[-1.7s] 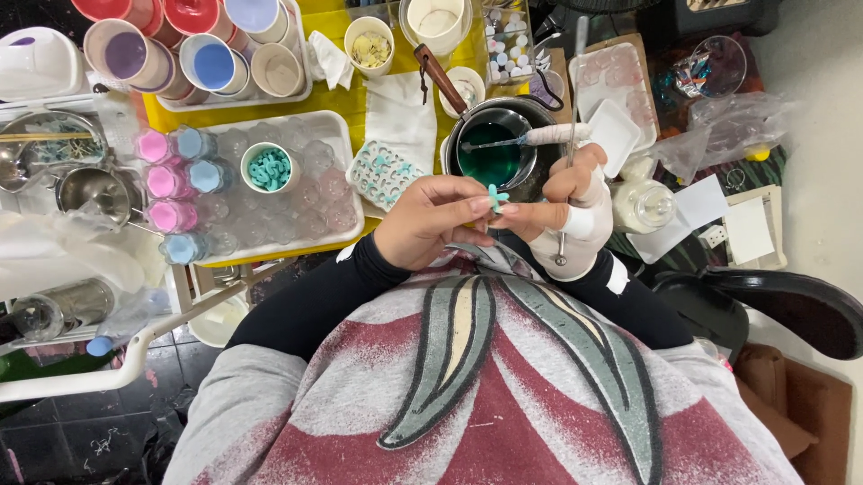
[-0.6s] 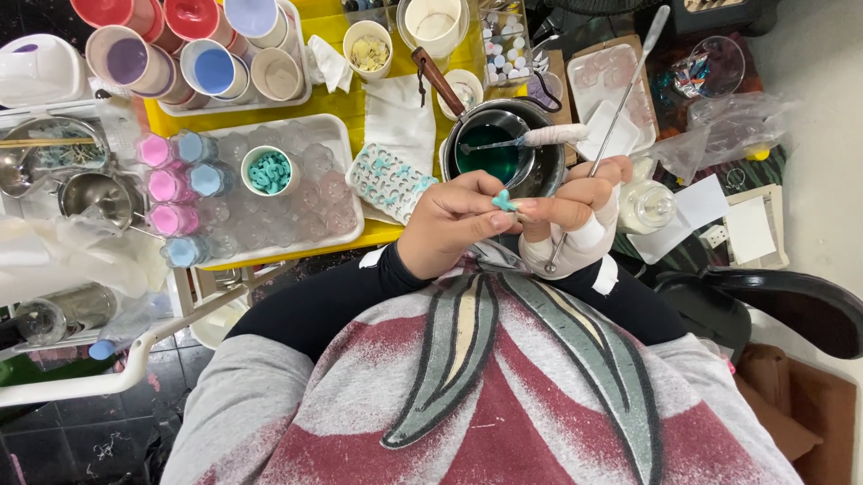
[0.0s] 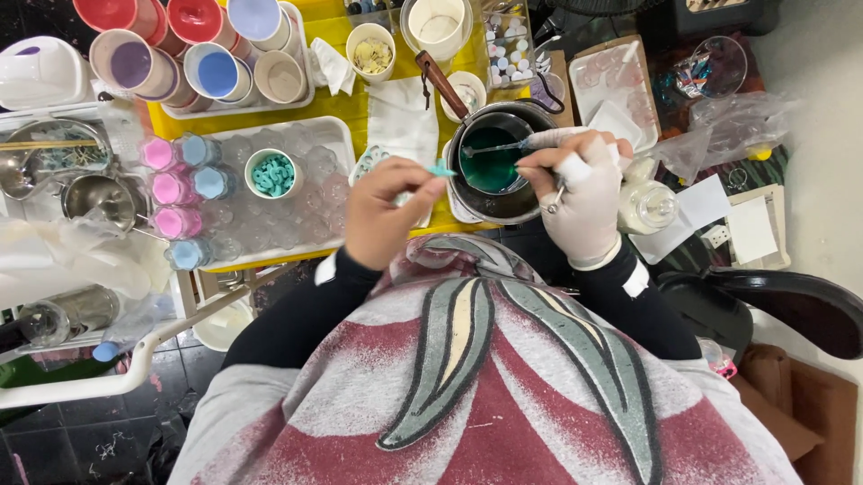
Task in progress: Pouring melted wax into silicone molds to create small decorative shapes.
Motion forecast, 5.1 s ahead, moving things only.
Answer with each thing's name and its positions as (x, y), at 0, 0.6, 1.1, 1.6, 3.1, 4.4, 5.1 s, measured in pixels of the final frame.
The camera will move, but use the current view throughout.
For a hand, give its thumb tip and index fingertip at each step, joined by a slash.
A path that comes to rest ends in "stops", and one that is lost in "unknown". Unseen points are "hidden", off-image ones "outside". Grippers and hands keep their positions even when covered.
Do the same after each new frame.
white silicone alphabet mold: (378, 167) (378, 167) (378, 167) (405, 179) (393, 179) (482, 167) (468, 170)
long metal stirring spatula: (580, 159) (556, 114) (561, 118) (579, 136) (549, 129) (530, 115) (519, 115)
left hand: (439, 188)/(438, 190) (272, 184)/(263, 190) (354, 164)/(332, 145) (406, 181)/(372, 130) (389, 196)/(372, 174) (468, 204)/(446, 177) (463, 206)/(443, 175)
right hand: (517, 168)/(527, 167) (492, 163)/(506, 155) (498, 159)/(513, 154) (516, 169)/(526, 170) (479, 186)/(481, 168) (473, 184)/(465, 149) (477, 187)/(465, 152)

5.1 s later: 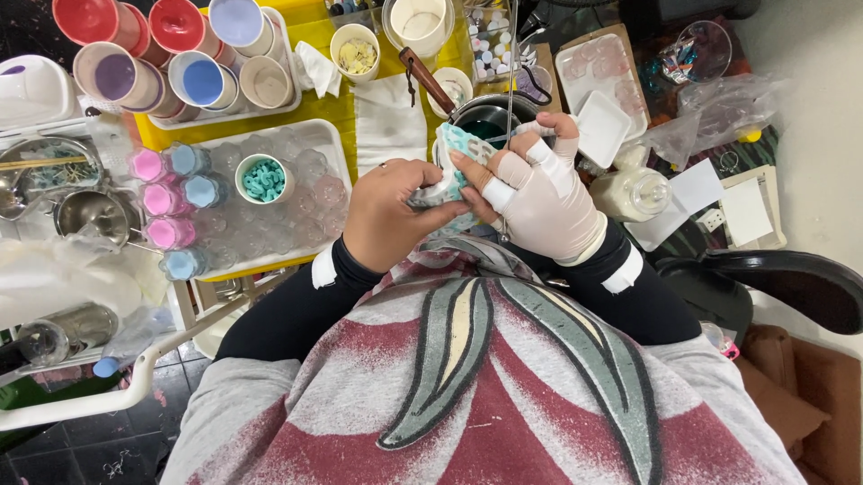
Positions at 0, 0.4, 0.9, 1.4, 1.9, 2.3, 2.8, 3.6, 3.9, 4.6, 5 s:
white silicone alphabet mold: (456, 178) (456, 182) (454, 189) (377, 198) (411, 214) (421, 165) (413, 174) (487, 188) (470, 185) (462, 205) (456, 208)
long metal stirring spatula: (510, 115) (514, 116) (523, 108) (556, 136) (370, 136) (313, 108) (391, 121) (562, 149) (550, 150) (534, 178) (547, 169)
turquoise wax letter: (458, 175) (463, 171) (480, 156) (519, 173) (329, 162) hidden hidden hidden hidden hidden hidden
left hand: (458, 208)/(437, 178) (462, 209)/(443, 188) (452, 210)/(437, 193) (373, 198)/(361, 188) (394, 170)/(402, 173) (409, 191)/(396, 165) (397, 183)/(389, 172) (463, 195)/(457, 175) (462, 183)/(469, 159) (458, 189)/(465, 171) (455, 190)/(460, 175)
right hand: (471, 188)/(457, 154) (477, 187)/(460, 156) (487, 168)/(476, 151) (526, 183)/(515, 171) (346, 176)/(337, 158) (321, 165)/(320, 160) (456, 226)/(443, 169) (508, 172)/(516, 113) (492, 171)/(499, 125) (477, 181)/(477, 150) (471, 173)/(473, 151)

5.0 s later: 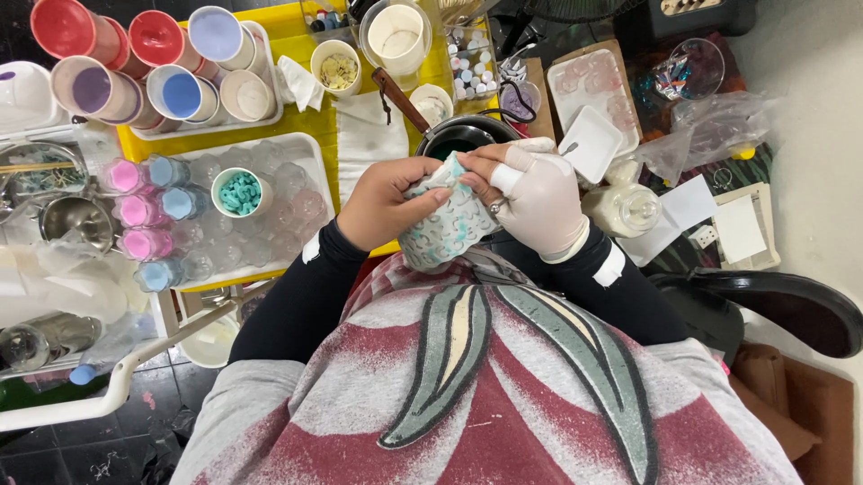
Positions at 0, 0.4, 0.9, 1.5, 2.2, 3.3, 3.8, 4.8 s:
white silicone alphabet mold: (446, 213) (446, 212) (454, 213) (458, 217) (476, 206) (433, 177) (445, 189) (326, 184)
long metal stirring spatula: (535, 175) (535, 168) (543, 171) (567, 163) (545, 193) (533, 189) (543, 181) (462, 160)
left hand: (446, 196)/(451, 181) (445, 189)/(451, 174) (454, 188)/(461, 177) (453, 185)/(466, 175) (451, 172)/(467, 151) (405, 153)/(416, 129) (418, 163)/(428, 140) (298, 173)/(299, 145)
right hand: (461, 178)/(463, 157) (464, 168)/(464, 150) (474, 155)/(482, 149) (484, 164)/(487, 150) (497, 200)/(503, 180) (512, 175)/(527, 173) (514, 162)/(526, 160) (421, 163)/(431, 153)

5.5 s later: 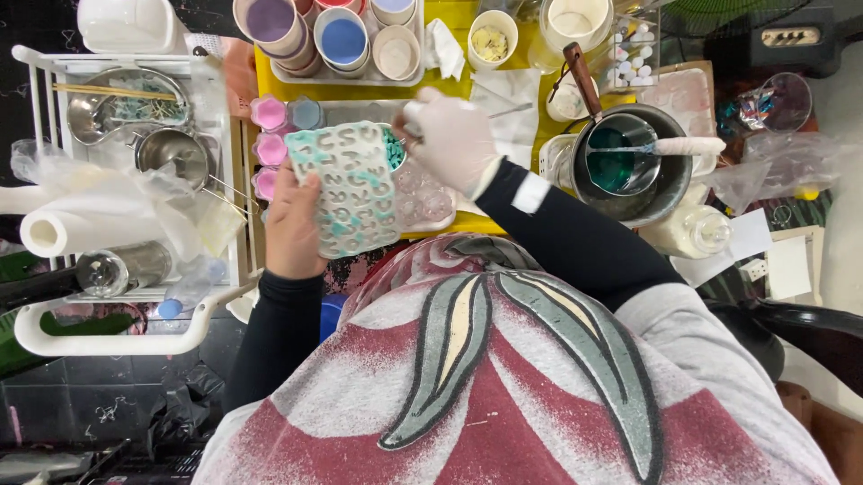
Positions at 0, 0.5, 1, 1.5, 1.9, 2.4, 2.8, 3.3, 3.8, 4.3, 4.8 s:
white silicone alphabet mold: (345, 189) (474, 211) (529, 225) (545, 225) (545, 223) (496, 200) (487, 193) (491, 199) (487, 193) (489, 197) (427, 151)
long metal stirring spatula: (469, 123) (531, 207) (609, 227) (636, 217) (646, 193) (631, 180) hidden hidden hidden hidden hidden
left hand: (309, 176)/(312, 150) (458, 192)/(463, 165) (523, 211)/(531, 189) (536, 209)/(547, 188) (529, 201)/(540, 181) (481, 176)/(490, 160) (470, 164)/(478, 148) (476, 171)/(484, 154) (474, 165)/(481, 144) (476, 168)/(482, 151) (408, 128)/(407, 108)
right hand: (399, 142)/(402, 136) (478, 182)/(477, 155) (545, 197)/(556, 170) (566, 188)/(570, 167) (576, 165)/(583, 162) (599, 177)/(599, 167) (591, 165)/(591, 159) (604, 175)/(597, 161) (637, 162)/(630, 142) (622, 175)/(628, 152) (535, 306)/(534, 275)

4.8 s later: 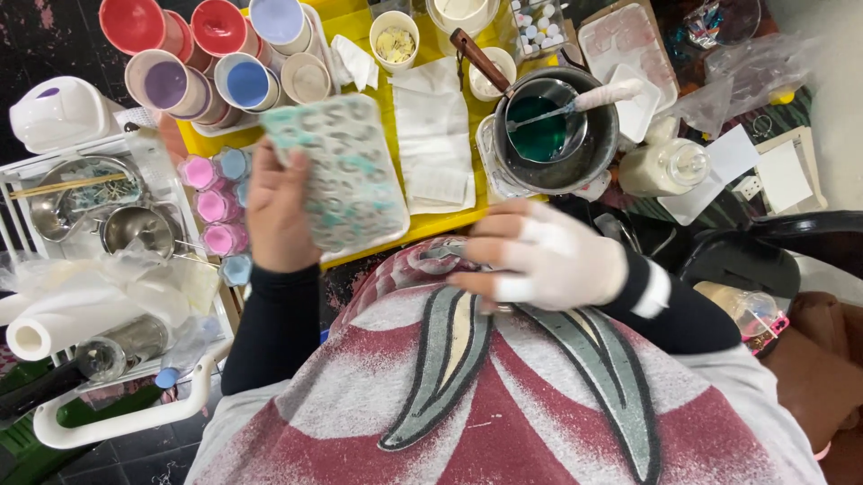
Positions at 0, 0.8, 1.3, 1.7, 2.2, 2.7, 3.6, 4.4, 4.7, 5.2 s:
white silicone alphabet mold: (337, 172) (370, 195) (465, 216) (477, 205) (469, 200) (461, 199) (470, 204) (359, 238) (353, 257) (354, 243)
left hand: (308, 155)/(304, 135) (337, 178)/(337, 154) (462, 193)/(466, 174) (475, 188)/(485, 161) (470, 185)/(475, 160) (460, 180)/(460, 157) (462, 181)/(471, 159) (336, 218)/(343, 197) (327, 240)/(330, 221) (329, 225)/(333, 211)
right hand: (473, 303)/(458, 275) (441, 215)/(425, 201) (491, 180)/(483, 159) (493, 174)/(492, 142) (484, 158)/(481, 139) (491, 157)/(469, 131) (490, 146)/(482, 143) (378, 167)/(381, 152) (299, 173)/(302, 161) (303, 163)/(307, 152)

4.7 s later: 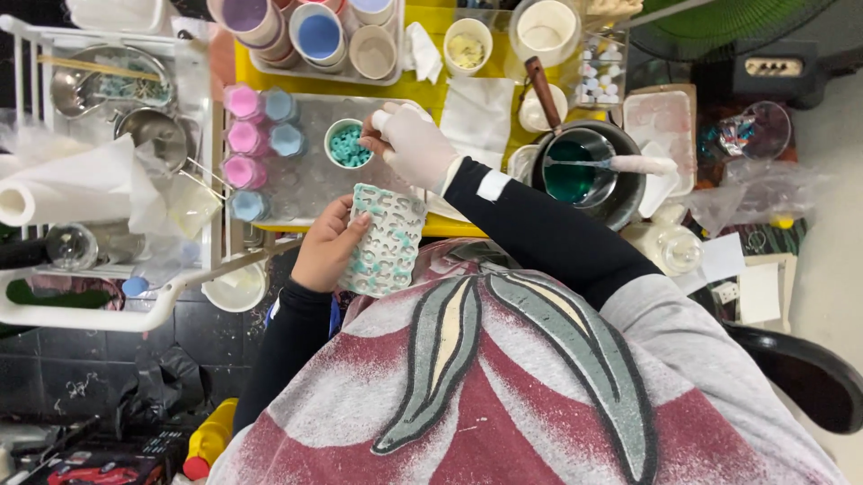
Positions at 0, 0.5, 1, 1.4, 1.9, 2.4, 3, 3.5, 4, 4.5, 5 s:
white silicone alphabet mold: (382, 241) (389, 227) (468, 221) (523, 218) (533, 214) (491, 196) (481, 206) (483, 204) (482, 204) (514, 218) (512, 217)
left hand: (364, 216)/(371, 199) (373, 203)/(379, 191) (468, 194)/(463, 182) (530, 202)/(528, 185) (534, 196)/(534, 182) (481, 173)/(480, 162) (468, 180)/(469, 169) (471, 180)/(472, 166) (471, 180)/(472, 168) (512, 197)/(514, 175) (519, 204)/(517, 190)
right hand: (363, 144)/(369, 134) (369, 136)/(376, 128) (481, 197)/(483, 160) (534, 190)/(548, 165) (540, 184)/(551, 173) (577, 162)/(587, 163) (558, 192)/(564, 185) (577, 187)/(561, 180) (558, 189)/(561, 172) (534, 181)/(544, 156) (528, 195)/(533, 173)

